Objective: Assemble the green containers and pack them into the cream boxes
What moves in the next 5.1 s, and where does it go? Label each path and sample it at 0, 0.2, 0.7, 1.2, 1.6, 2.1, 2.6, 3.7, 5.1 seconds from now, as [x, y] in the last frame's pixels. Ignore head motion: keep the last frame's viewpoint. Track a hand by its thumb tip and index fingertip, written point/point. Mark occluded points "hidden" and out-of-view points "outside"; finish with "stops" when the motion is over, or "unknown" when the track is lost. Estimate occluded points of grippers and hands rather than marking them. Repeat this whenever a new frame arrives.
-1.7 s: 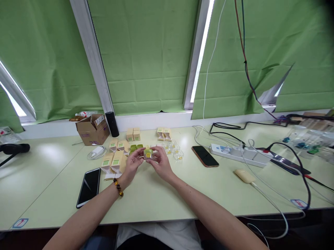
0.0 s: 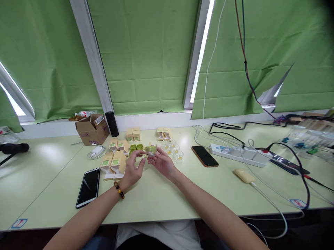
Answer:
green container with clear cover: [150, 151] [149, 153] [146, 159] [152, 169] stops
cream box with green label: [160, 133] [160, 133] [160, 133] [160, 133] [159, 132] [145, 127] [133, 144] [144, 149] [165, 145]
left hand: [144, 158]/[145, 154] [146, 158]/[143, 151] [148, 163]/[146, 155] [151, 174]/[153, 166] [154, 173]/[154, 161] [136, 148]/[138, 145] [130, 148]/[135, 144] [150, 160]/[138, 144] [148, 163]/[147, 151]
right hand: [155, 152]/[153, 149] [147, 159]/[152, 151] [158, 152]/[155, 147] [161, 141]/[160, 142] [158, 139]/[159, 142] [154, 146]/[148, 140] [152, 166]/[145, 162] [154, 154]/[154, 152] [167, 147]/[158, 146]

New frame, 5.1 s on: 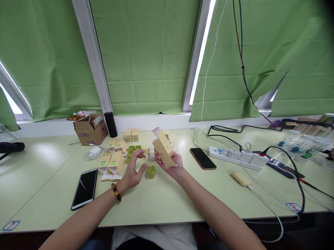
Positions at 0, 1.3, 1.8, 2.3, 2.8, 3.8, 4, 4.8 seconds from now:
cream box with green label: [163, 147] [148, 150] [145, 149] [146, 150] [148, 149] [143, 151] stops
left hand: [146, 164]/[145, 152] [140, 161]/[145, 153] [141, 158]/[142, 150] [142, 158]/[143, 152] [147, 166]/[144, 148] [140, 160]/[138, 151] [140, 160]/[138, 151] [144, 158]/[142, 152]
right hand: [165, 148]/[157, 148] [154, 155]/[153, 148] [149, 161]/[146, 149] [149, 158]/[147, 150] [151, 155]/[149, 147] [147, 162]/[144, 150] [147, 163]/[144, 150] [149, 159]/[145, 151]

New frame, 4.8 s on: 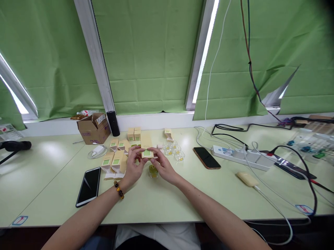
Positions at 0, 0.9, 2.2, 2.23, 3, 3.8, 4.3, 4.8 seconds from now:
green container with clear cover: [153, 171] [153, 171] [154, 170] [154, 170] [155, 165] [153, 156] [151, 162] [149, 166]
cream box with green label: [147, 149] [144, 147] [144, 159] [144, 159] [144, 160] [149, 169] stops
left hand: [146, 157]/[144, 151] [144, 156]/[136, 145] [143, 157]/[138, 149] [142, 156]/[138, 149] [142, 156]/[142, 149] [142, 162]/[148, 151] stops
right hand: [151, 157]/[148, 150] [148, 168]/[140, 157] [156, 174]/[152, 164] [157, 174]/[152, 164] [156, 168]/[155, 163] [154, 159]/[155, 152] [152, 164]/[152, 160] [153, 163]/[152, 164]

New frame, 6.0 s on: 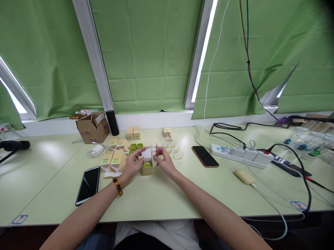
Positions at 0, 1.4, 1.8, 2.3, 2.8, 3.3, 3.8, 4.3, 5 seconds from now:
left hand: [143, 158]/[145, 150] [140, 158]/[143, 159] [143, 165]/[143, 164] [141, 165]/[142, 167] [141, 167]/[140, 170] [136, 160]/[141, 157] [136, 161]/[138, 164] [137, 163]/[139, 164] [148, 169]/[154, 158]
right hand: [155, 157]/[157, 153] [152, 162]/[151, 162] [152, 165]/[151, 165] [153, 166]/[152, 168] [154, 168]/[152, 169] [153, 170]/[155, 165] [160, 161]/[162, 161] [162, 160]/[160, 162] [158, 167]/[158, 166]

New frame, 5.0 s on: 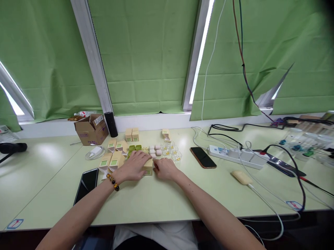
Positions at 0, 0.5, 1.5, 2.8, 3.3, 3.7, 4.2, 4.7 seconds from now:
cream box with green label: [148, 167] [148, 140] [144, 136] [142, 134] stops
green square container base: hidden [131, 159] [131, 159] [131, 159] [131, 159] [131, 159] [132, 159] [145, 158]
left hand: [147, 171]/[153, 160] [143, 140]/[151, 134] [152, 147]/[151, 144] [153, 139]/[151, 137] [142, 154]/[144, 152] [128, 156]/[130, 155] [129, 161]/[128, 164] [138, 162]/[140, 167]
right hand: [157, 169]/[157, 168] [155, 169]/[157, 169] [155, 170]/[156, 169] [154, 170]/[156, 170] [154, 169]/[156, 169] [154, 169]/[156, 169] [154, 168]/[156, 169] [149, 164]/[149, 154]

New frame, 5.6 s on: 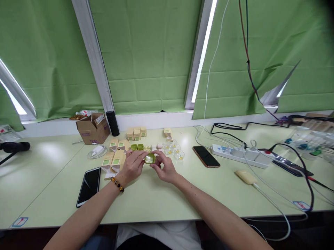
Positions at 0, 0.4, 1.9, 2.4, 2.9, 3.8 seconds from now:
green square container base: [150, 159] [149, 158] [141, 151] [140, 150] [139, 150] [144, 153]
left hand: [142, 159]/[149, 153] [146, 161]/[148, 155] [144, 156]/[140, 146] [144, 155]/[139, 146] [143, 154]/[138, 146] [145, 158]/[144, 149]
right hand: [151, 165]/[151, 154] [153, 162]/[151, 152] [156, 155]/[153, 155] [148, 155]/[147, 157] [154, 150]/[152, 151] [154, 152]/[150, 152]

